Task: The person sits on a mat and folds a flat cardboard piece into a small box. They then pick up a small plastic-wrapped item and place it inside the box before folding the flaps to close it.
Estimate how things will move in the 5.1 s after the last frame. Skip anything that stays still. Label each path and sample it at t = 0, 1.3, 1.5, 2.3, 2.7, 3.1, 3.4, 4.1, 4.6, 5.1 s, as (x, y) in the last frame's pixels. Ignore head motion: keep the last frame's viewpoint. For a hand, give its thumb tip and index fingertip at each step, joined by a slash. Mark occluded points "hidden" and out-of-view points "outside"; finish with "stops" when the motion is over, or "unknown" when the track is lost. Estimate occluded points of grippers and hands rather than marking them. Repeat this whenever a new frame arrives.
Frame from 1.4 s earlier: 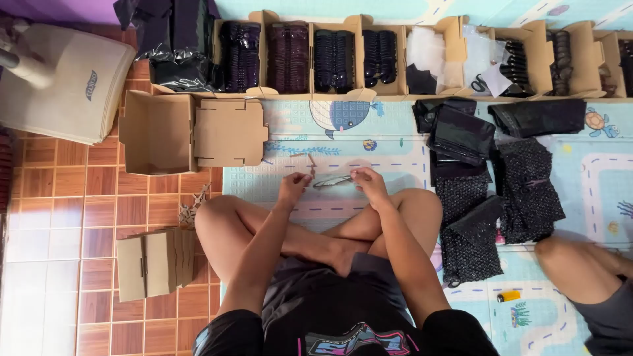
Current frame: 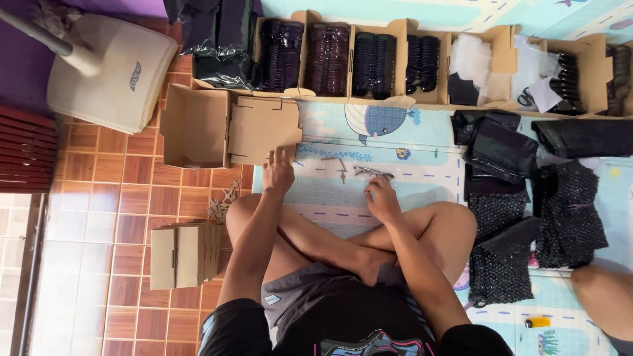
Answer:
flat die-cut cardboard box blank: (264, 131) (270, 123) (270, 122) (273, 120) (297, 134) (353, 188) (383, 200) (411, 194) (407, 185) (407, 186)
left hand: (288, 166)/(285, 152) (258, 152)/(249, 159) (258, 154)/(254, 157) (254, 150)/(255, 157) (233, 146)/(250, 146) (310, 176)/(315, 178) (352, 216)/(341, 220) (385, 222)/(388, 221) (372, 213)/(372, 216) (342, 197)/(364, 194)
right hand: (366, 191)/(366, 191) (289, 128)/(310, 130) (291, 129)/(308, 130) (313, 123)/(316, 118) (337, 129)/(334, 131) (399, 174)/(396, 174) (444, 210)/(416, 200) (447, 210)/(444, 200) (442, 213)/(444, 203) (445, 208)/(445, 200)

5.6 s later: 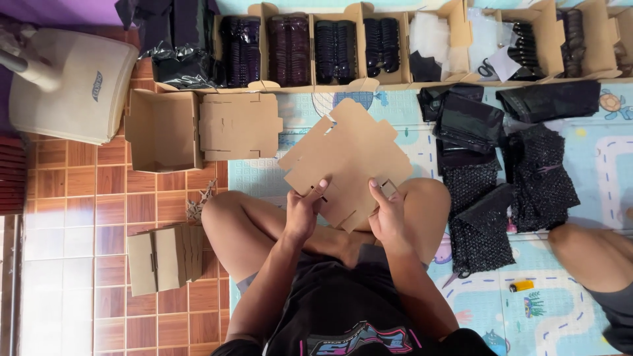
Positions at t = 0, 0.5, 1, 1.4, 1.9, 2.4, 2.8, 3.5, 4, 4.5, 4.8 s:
flat die-cut cardboard box blank: (346, 163) (339, 166) (349, 165) (361, 162) (355, 167) (349, 187) (339, 194) (340, 193) (329, 221) (325, 208) (332, 211)
left hand: (325, 184)/(320, 196) (325, 180)/(321, 171) (332, 181)/(329, 195) (297, 179)/(307, 178) (300, 182)/(302, 181) (285, 179)/(314, 180) (316, 190)/(315, 202) (311, 193)/(314, 200) (313, 210)/(304, 217) (303, 197)/(307, 207) (313, 200)/(307, 204)
right hand: (374, 183)/(376, 179) (366, 188)/(370, 184) (376, 184)/(378, 179) (386, 177)/(389, 172) (377, 178)/(382, 174) (377, 181)/(382, 188) (373, 191)/(366, 199) (365, 190)/(367, 188) (347, 219)/(360, 212) (349, 210)/(344, 202) (361, 198)/(359, 197)

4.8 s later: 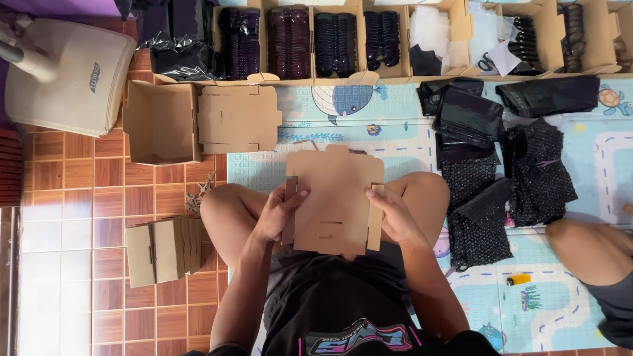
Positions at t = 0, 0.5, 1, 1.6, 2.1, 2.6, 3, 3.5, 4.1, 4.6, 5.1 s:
flat die-cut cardboard box blank: (333, 201) (344, 204) (346, 202) (345, 200) (344, 205) (348, 226) (352, 222) (350, 229) (347, 192) (347, 180) (346, 209)
left hand: (314, 189)/(309, 194) (315, 184)/(314, 195) (318, 191)/(318, 183) (325, 196)/(323, 194) (318, 202)/(316, 203) (331, 207)/(331, 198) (324, 203)/(327, 194) (332, 212)/(333, 196) (314, 185)/(312, 177) (258, 183)/(299, 177) (316, 192)/(312, 199)
right hand: (363, 189)/(360, 188) (373, 197)/(372, 190) (368, 194)/(374, 179) (364, 204)/(366, 189) (362, 205)/(364, 191) (365, 209)/(367, 195) (372, 202)/(372, 194) (371, 206)/(372, 196) (417, 171)/(391, 172) (376, 195)/(381, 180) (411, 172)/(393, 176)

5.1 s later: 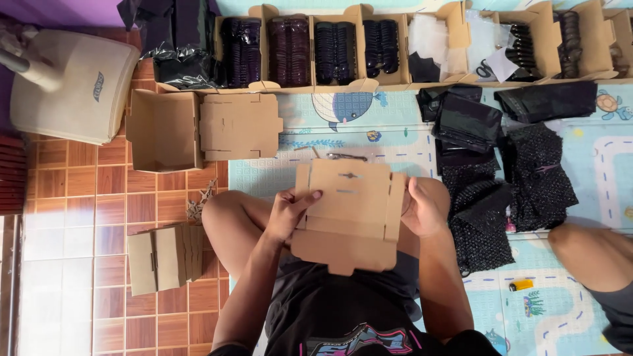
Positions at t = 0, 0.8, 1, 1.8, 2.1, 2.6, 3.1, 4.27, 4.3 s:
flat die-cut cardboard box blank: (347, 215) (348, 232) (347, 231) (351, 240) (350, 245) (348, 205) (344, 196) (341, 228) (345, 232)
left hand: (317, 197)/(313, 204) (320, 201)/(321, 195) (322, 202)/(323, 195) (322, 205)/(324, 191) (325, 201)/(326, 189) (304, 181)/(308, 188) (313, 186)/(311, 174) (257, 181)/(304, 175) (255, 183)/(304, 176)
right hand: (412, 178)/(394, 182) (373, 203)/(375, 194) (373, 202)/(374, 190) (373, 204)/(375, 190) (371, 203)/(374, 190) (394, 189)/(390, 188) (385, 190)/(386, 175) (375, 206)/(376, 196) (375, 207)/(375, 200)

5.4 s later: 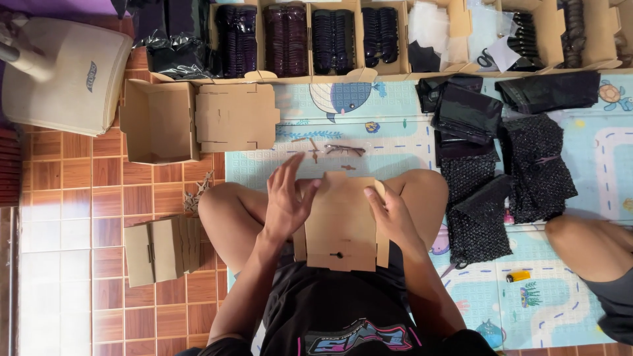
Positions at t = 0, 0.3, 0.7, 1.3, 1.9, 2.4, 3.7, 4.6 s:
flat die-cut cardboard box blank: (341, 222) (337, 237) (338, 222) (347, 178) (330, 179) (340, 180) (342, 172) (347, 178)
left hand: (319, 182)/(303, 155) (332, 190)/(329, 185) (325, 181)/(322, 162) (326, 193)/(329, 194) (285, 174)/(298, 172) (248, 200)/(303, 172) (314, 187)/(311, 182) (317, 195)/(316, 174)
right hand: (368, 195)/(366, 203) (358, 203)/(356, 206) (372, 195)/(365, 201) (397, 167)/(394, 180) (356, 199)/(352, 204) (370, 184)/(366, 179) (369, 206)/(393, 159) (374, 204)/(389, 167)

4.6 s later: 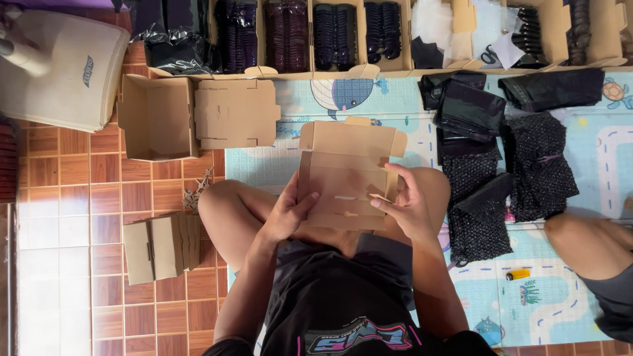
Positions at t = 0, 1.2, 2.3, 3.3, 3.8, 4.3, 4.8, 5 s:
flat die-cut cardboard box blank: (349, 175) (352, 183) (346, 182) (343, 176) (342, 178) (336, 166) (341, 165) (345, 162)
left hand: (318, 192)/(318, 171) (329, 226)/(305, 171) (327, 208)/(310, 167) (311, 197)/(303, 165) (312, 201)/(323, 190) (311, 203)/(309, 195) (317, 203)/(318, 194) (311, 197)/(310, 177)
right hand: (376, 201)/(392, 164) (371, 216)/(388, 168) (375, 212)/(387, 166) (388, 193)/(390, 162) (384, 186)/(378, 181) (375, 206)/(375, 180) (385, 195)/(383, 190) (386, 199)/(383, 193)

